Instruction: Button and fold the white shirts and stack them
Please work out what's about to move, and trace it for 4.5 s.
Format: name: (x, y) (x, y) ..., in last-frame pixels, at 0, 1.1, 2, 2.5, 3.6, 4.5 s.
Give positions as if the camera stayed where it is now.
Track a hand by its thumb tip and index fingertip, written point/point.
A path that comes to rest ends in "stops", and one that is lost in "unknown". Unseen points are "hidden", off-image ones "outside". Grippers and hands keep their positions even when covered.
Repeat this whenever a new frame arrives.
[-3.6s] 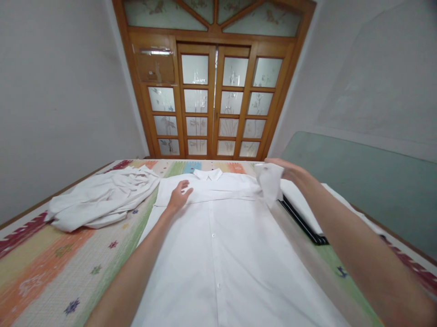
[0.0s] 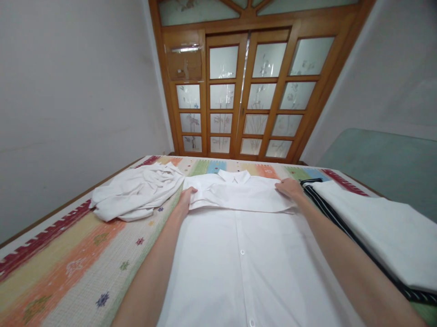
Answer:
right hand: (278, 186)/(280, 187) (283, 188)/(278, 183) (279, 181)/(276, 180) (288, 207)/(283, 201) (289, 227)/(295, 215) (304, 211)/(300, 209)

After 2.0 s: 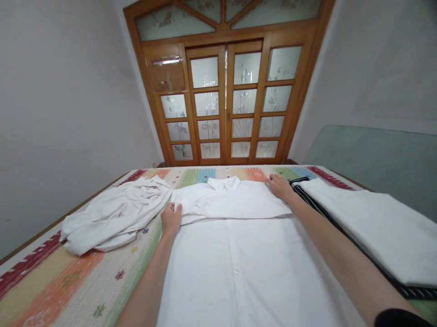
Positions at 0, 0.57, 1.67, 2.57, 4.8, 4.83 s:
white button-up collared shirt: (234, 254) (235, 262) (237, 267) (238, 268) (236, 261) (236, 261)
right hand: (269, 184)/(266, 183) (280, 211)/(275, 205) (283, 233)/(288, 219) (296, 215)/(292, 212) unknown

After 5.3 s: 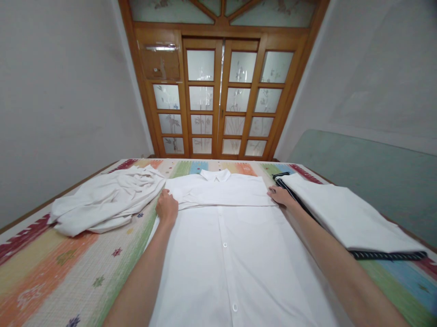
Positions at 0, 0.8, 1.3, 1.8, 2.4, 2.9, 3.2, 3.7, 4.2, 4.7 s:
right hand: (269, 193)/(268, 190) (259, 179)/(257, 179) (262, 179)/(258, 178) (242, 200)/(246, 192) (271, 208)/(273, 203) (272, 200)/(271, 200) (272, 198)/(268, 198) (277, 210)/(271, 203) (274, 205)/(276, 208) (277, 206)/(278, 209)

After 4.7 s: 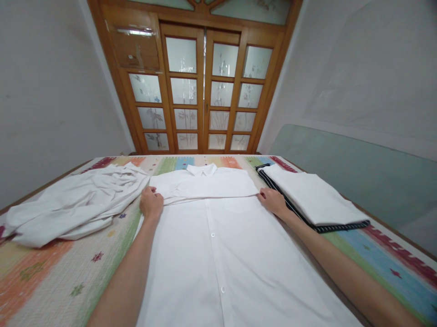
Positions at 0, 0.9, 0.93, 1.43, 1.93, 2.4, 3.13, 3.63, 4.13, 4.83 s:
left hand: (155, 195)/(156, 189) (175, 197)/(174, 188) (175, 197)/(174, 188) (175, 198)/(175, 188) (177, 195)/(175, 188) (172, 194)/(169, 186) (190, 187)/(185, 182) (193, 189)/(187, 182) (189, 185)/(177, 180) (196, 180)/(192, 176)
right hand: (259, 195)/(260, 198) (231, 180)/(236, 175) (233, 180)/(239, 174) (244, 185)/(249, 179) (222, 184)/(223, 177) (224, 183)/(229, 177) (239, 182)/(245, 177) (223, 183)/(226, 179) (225, 178)/(231, 174) (217, 177)/(217, 173)

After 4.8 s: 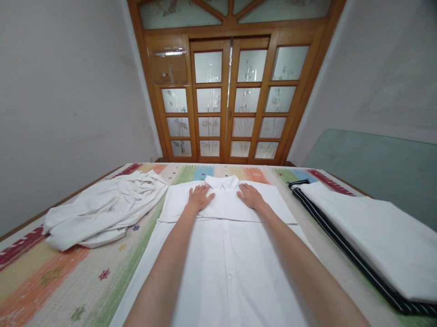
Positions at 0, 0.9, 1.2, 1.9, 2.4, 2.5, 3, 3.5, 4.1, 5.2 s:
left hand: (214, 194)/(210, 188) (215, 193)/(212, 189) (215, 193)/(213, 188) (214, 189)/(210, 188) (213, 191)/(211, 185) (213, 191)/(210, 185) (212, 190)/(211, 188) (207, 192)/(204, 185) (185, 210)/(185, 200) (151, 247)/(146, 235)
right hand: (238, 192)/(239, 187) (236, 191)/(235, 186) (236, 192)/(235, 186) (236, 191)/(235, 187) (235, 192)/(235, 186) (235, 192)/(236, 185) (236, 191)/(235, 186) (240, 193)/(244, 186) (268, 211)/(266, 201) (309, 254)/(307, 239)

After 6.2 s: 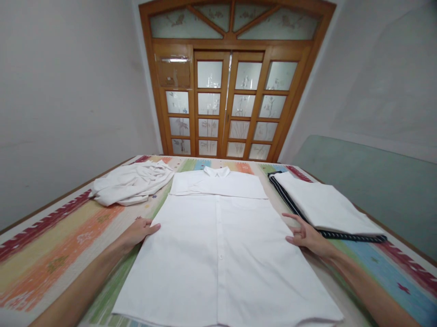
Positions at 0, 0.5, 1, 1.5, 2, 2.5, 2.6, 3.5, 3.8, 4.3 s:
left hand: (167, 227)/(159, 231) (161, 231)/(161, 227) (156, 226)/(154, 225) (157, 214)/(148, 218) (161, 210)/(157, 212) (161, 217)/(156, 213) (161, 216)/(156, 211) (160, 223)/(153, 223) (157, 226)/(150, 225) (152, 229)/(151, 219)
right hand: (287, 236)/(281, 215) (297, 247)/(290, 236) (288, 238)/(281, 230) (286, 223)/(289, 226) (284, 216)/(285, 221) (281, 224)/(282, 218) (280, 220)/(283, 215) (278, 227)/(282, 222) (281, 231)/(284, 224) (292, 241)/(286, 227)

